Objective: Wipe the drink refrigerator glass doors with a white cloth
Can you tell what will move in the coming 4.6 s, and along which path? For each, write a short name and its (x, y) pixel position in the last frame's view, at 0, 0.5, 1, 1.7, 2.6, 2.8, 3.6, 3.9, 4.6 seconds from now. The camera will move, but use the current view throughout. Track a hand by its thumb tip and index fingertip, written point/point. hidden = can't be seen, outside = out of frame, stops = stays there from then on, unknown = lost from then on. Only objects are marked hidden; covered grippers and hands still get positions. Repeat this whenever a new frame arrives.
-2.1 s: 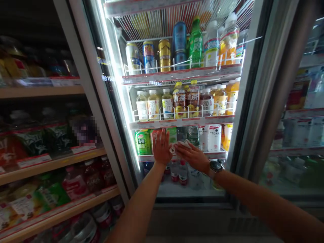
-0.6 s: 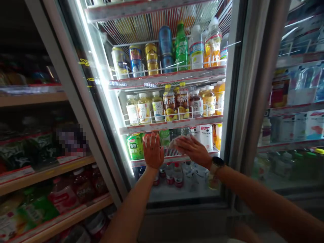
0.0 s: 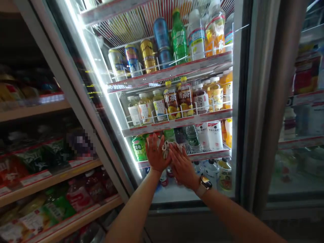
white cloth: (170, 151) (179, 159) (184, 163) (179, 149) (180, 157) (176, 171) (183, 174) (175, 129) (184, 138)
left hand: (170, 151)/(163, 138) (172, 153)/(162, 139) (183, 170)/(184, 157) (183, 158)/(186, 150) (189, 165)/(188, 153) (180, 175)/(185, 166) (187, 178)/(193, 173) (182, 137)/(182, 124) (190, 150)/(193, 137)
right hand: (175, 164)/(170, 151) (191, 160)/(192, 148) (200, 159)/(202, 146) (203, 161)/(204, 149) (201, 162)/(204, 150) (201, 162)/(204, 151) (200, 160)/(203, 151) (201, 160)/(203, 150) (205, 163)/(208, 152)

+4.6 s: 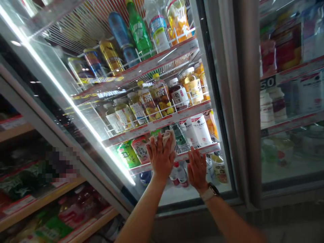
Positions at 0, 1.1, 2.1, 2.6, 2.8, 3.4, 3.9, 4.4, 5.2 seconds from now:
white cloth: (164, 142) (165, 159) (146, 158) (118, 138) (132, 161) (106, 129) (133, 171) (112, 152) (104, 141)
left hand: (172, 152)/(171, 140) (129, 164)/(115, 156) (129, 165)/(117, 157) (130, 166)/(119, 156) (129, 167)/(119, 157) (125, 169)/(116, 159) (123, 169)/(110, 161) (126, 172)/(113, 165) (102, 153)/(87, 143)
right hand: (190, 164)/(189, 152) (155, 169)/(160, 155) (149, 166)/(132, 163) (123, 151)/(108, 146) (136, 172)/(124, 167) (116, 140)/(94, 135) (139, 177)/(125, 179) (117, 160)/(101, 157) (113, 150)/(93, 146)

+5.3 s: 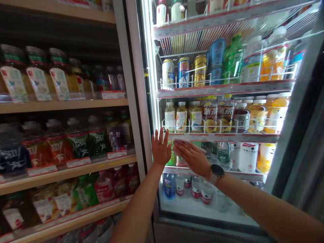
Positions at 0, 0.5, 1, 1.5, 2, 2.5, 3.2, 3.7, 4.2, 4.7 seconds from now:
white cloth: (182, 147) (189, 144) (185, 167) (179, 135) (191, 169) (214, 153) (245, 128) (221, 170) (219, 159) (240, 145)
right hand: (184, 155)/(173, 147) (191, 153)/(180, 148) (185, 175)/(176, 172) (183, 145)/(172, 135) (195, 174)/(184, 173) (217, 160)/(205, 153) (242, 140)/(236, 128) (225, 178)/(214, 173) (223, 168)/(210, 162) (246, 152)/(233, 147)

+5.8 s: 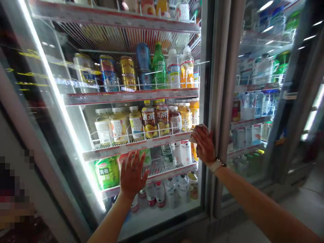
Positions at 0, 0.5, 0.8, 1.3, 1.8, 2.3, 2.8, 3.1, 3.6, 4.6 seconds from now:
white cloth: (199, 133) (196, 170) (160, 136) (110, 168) (108, 172) (100, 206) (84, 165) (83, 188) (83, 195) (63, 163)
left hand: (147, 167)/(145, 155) (147, 167)/(144, 155) (145, 172)/(140, 159) (95, 196)/(85, 178) (122, 174)/(99, 165) (111, 200)/(96, 194) (97, 166)/(78, 156) (93, 184)/(65, 184) (97, 190)/(69, 190) (77, 164)/(53, 153)
right hand: (198, 142)/(193, 133) (196, 177)/(187, 169) (161, 150)/(151, 138) (101, 188)/(91, 169) (128, 163)/(113, 154) (120, 171)/(115, 156) (120, 172)/(113, 156) (112, 177)/(98, 166) stops

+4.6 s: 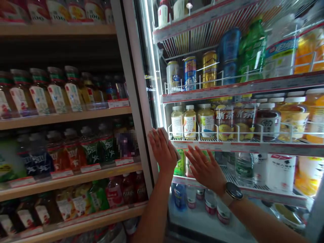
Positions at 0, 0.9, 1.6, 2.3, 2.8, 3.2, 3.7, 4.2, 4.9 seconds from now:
white cloth: (163, 141) (182, 166) (214, 167) (220, 186) (246, 154) (255, 198) (241, 168) (240, 146) (260, 196)
left hand: (169, 145)/(160, 133) (188, 169)/(183, 155) (217, 173)/(227, 163) (226, 193)/(237, 185) (255, 163)/(270, 149) (255, 206)/(274, 202) (247, 177)/(254, 163) (243, 157)/(252, 141) (263, 204)/(284, 199)
right hand: (189, 165)/(185, 152) (218, 166)/(214, 151) (246, 163)/(252, 148) (248, 162)/(251, 148) (306, 165)/(320, 147) (297, 167)/(318, 151) (298, 168)/(317, 153) (298, 168)/(318, 153) (305, 168)/(323, 152)

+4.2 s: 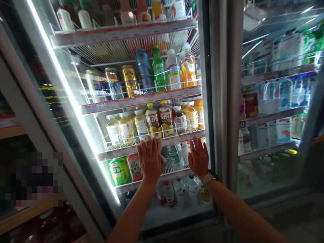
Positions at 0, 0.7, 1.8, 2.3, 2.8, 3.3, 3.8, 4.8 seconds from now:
white cloth: (153, 148) (178, 179) (152, 160) (133, 164) (122, 193) (105, 180) (117, 194) (99, 173)
left hand: (158, 155)/(157, 143) (180, 185)/(188, 175) (158, 165)/(163, 154) (140, 166)/(137, 154) (127, 192)/(120, 183) (109, 179)/(93, 173) (121, 190)/(105, 187) (109, 173)/(95, 165)
right hand: (189, 153)/(190, 142) (191, 152)/(191, 141) (192, 152)/(192, 142) (156, 164)/(146, 154) (136, 177)/(129, 165) (137, 175)/(127, 166) stops

